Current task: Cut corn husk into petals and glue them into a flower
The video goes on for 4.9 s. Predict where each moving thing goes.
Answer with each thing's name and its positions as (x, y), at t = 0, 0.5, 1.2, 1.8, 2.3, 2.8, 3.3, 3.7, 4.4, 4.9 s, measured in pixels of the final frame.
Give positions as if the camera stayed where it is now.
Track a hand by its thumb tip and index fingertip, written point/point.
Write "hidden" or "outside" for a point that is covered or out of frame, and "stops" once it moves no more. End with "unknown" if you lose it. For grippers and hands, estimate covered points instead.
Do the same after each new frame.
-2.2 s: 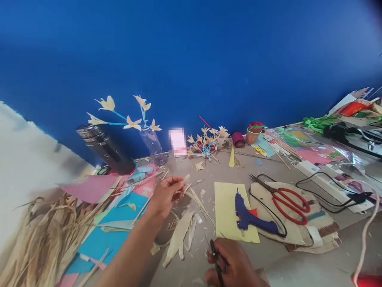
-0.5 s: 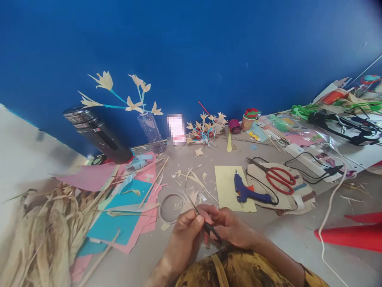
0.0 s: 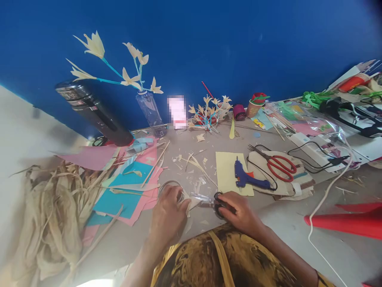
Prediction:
long tapered corn husk strip: (126, 191) (126, 191) (137, 194) (157, 188) (200, 189) (205, 189) (91, 180) (134, 189) stops
thin corn husk sliver: hidden hidden hidden hidden hidden hidden (214, 184) (206, 204) (197, 193) (192, 189)
broad corn husk piece: (190, 204) (187, 206) (188, 221) stops
left hand: (184, 198)/(183, 195) (177, 207)/(182, 209) (122, 196)/(130, 195) (153, 181)/(154, 180) (206, 196)/(196, 194) (207, 199)/(199, 196) (116, 194)/(105, 196) (194, 186)/(199, 183) (197, 188)/(191, 192) (188, 179)/(192, 174)
right hand: (222, 205)/(217, 199) (222, 202)/(220, 196) (221, 202)/(221, 194) (219, 199)/(215, 195) (202, 193)/(200, 189) (208, 199)/(203, 190) (215, 184)/(213, 182) (204, 194)/(204, 201) (196, 201)/(202, 202) (199, 195)/(195, 200)

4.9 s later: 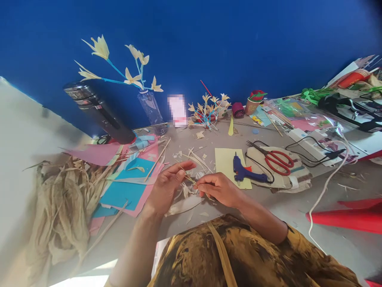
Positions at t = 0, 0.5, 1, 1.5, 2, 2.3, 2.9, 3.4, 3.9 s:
thin corn husk sliver: (191, 181) (194, 184) (201, 181) (204, 181) (202, 183) (201, 186) (202, 183) (207, 185) (205, 188)
left hand: (187, 171)/(191, 167) (191, 177)/(182, 184) (192, 180)/(193, 179) (202, 182)/(199, 184) (201, 184)/(196, 185) (199, 184)/(198, 185) (200, 184)/(203, 184) (203, 189)/(206, 193) (201, 188)/(205, 190)
right hand: (198, 187)/(195, 192) (197, 195)/(202, 195) (207, 180)/(210, 184) (205, 179)/(205, 184) (205, 182)/(206, 187) (203, 187)/(205, 192) (204, 186)/(205, 190) (208, 186)/(210, 188) (206, 191)/(210, 190)

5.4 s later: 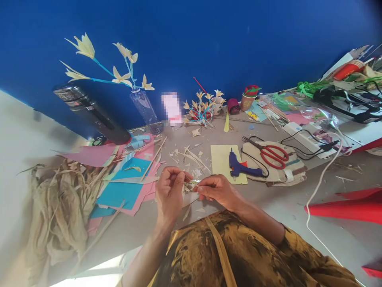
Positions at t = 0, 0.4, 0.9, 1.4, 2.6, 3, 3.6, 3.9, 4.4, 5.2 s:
thin corn husk sliver: (192, 184) (193, 184) (191, 182) (199, 181) (198, 186) (201, 194) (202, 197) (203, 195) (201, 193) (205, 186)
left hand: (184, 173)/(182, 175) (189, 176)/(188, 178) (171, 178)/(170, 174) (193, 184)/(197, 185) (199, 186)/(198, 189) (203, 188)/(203, 194) (206, 193)/(204, 194) stops
right hand: (196, 190)/(194, 194) (194, 187)/(197, 198) (200, 185)/(200, 190) (206, 183)/(202, 186) (201, 185)/(198, 186) (201, 185)/(202, 188) (202, 186)/(203, 188) (206, 185)/(203, 186) (201, 188)/(203, 188) (205, 185)/(204, 187)

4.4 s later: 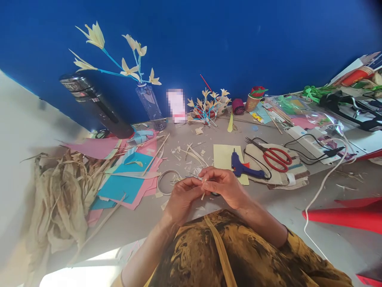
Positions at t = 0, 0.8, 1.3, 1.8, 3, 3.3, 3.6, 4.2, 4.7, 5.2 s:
black-handled scissors: (212, 193) (212, 193) (212, 193) (212, 193) (208, 180) (209, 184) (202, 193) (199, 196) (200, 196) (211, 192)
thin corn husk sliver: (204, 191) (207, 184) (211, 188) (204, 202) (185, 188) (183, 180) (179, 173) (185, 175) (186, 176) (186, 180)
left hand: (208, 187)/(205, 190) (209, 189)/(208, 192) (202, 187)/(199, 187) (205, 196)/(202, 191) (186, 184)/(183, 187) (184, 178)/(181, 179) (176, 172)/(172, 174) (187, 177)/(182, 176) (190, 177)/(184, 177) (190, 180)/(185, 180)
right hand: (203, 186)/(205, 186) (208, 183)/(206, 185) (214, 180)/(211, 184) (210, 181)/(207, 182) (215, 183)/(214, 183) (207, 193)/(211, 184) (209, 197)/(203, 206) (204, 202)/(197, 212) (202, 202)/(204, 213) (203, 201)/(214, 200)

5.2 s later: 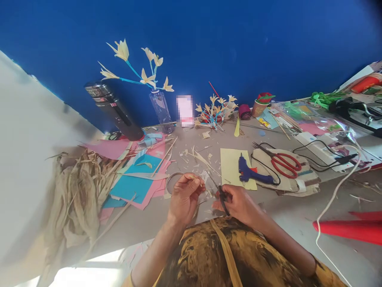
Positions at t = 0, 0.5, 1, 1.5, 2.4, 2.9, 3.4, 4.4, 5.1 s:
black-handled scissors: (220, 194) (224, 191) (223, 181) (227, 190) (222, 190) (219, 190) (212, 211) (209, 217) (211, 219)
thin corn husk sliver: (196, 181) (191, 180) (199, 188) (203, 204) (208, 198) (209, 204) (199, 204) (199, 199) (200, 201)
left hand: (200, 181)/(195, 181) (195, 184)/(191, 186) (200, 192)/(199, 193) (202, 201)/(202, 206) (208, 199)/(205, 204) (212, 205)/(211, 210) (199, 201)/(198, 208) (198, 199)/(198, 207) (200, 202)/(197, 212)
right hand: (211, 204)/(222, 203) (232, 199)/(232, 194) (213, 194)/(218, 191) (213, 201)/(218, 194) (209, 203)/(214, 197) (207, 201)/(210, 194) (206, 227)/(213, 224) (203, 234)/(215, 236) (202, 237)/(221, 237)

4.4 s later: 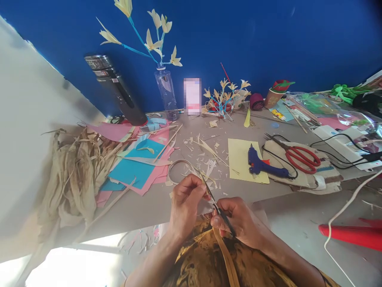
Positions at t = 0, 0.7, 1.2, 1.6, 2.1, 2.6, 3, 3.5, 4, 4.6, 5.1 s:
black-handled scissors: (215, 206) (218, 209) (219, 211) (219, 212) (220, 212) (228, 203) (222, 199) (232, 179) (233, 178) (221, 168) (221, 168)
thin corn husk sliver: (205, 186) (206, 188) (208, 191) (205, 192) (204, 192) (205, 188) (213, 188) (211, 179) (214, 178) (223, 178) (219, 173)
left hand: (203, 186)/(203, 194) (205, 189)/(202, 199) (206, 191)/(204, 201) (203, 191)/(201, 203) (204, 193)/(201, 203) (208, 193)/(205, 201) (215, 190)/(213, 196) (213, 177)/(208, 182) (215, 174)/(210, 176) (223, 173)/(216, 176) (224, 175)/(219, 176)
right hand: (208, 224)/(220, 227) (207, 227)/(227, 230) (207, 227)/(231, 227) (207, 228)/(230, 228) (208, 225)/(227, 230) (217, 218)/(229, 228) (224, 210)/(219, 219) (237, 189)/(235, 181) (238, 187)/(232, 178) (233, 186)/(224, 180) (226, 176)/(224, 178)

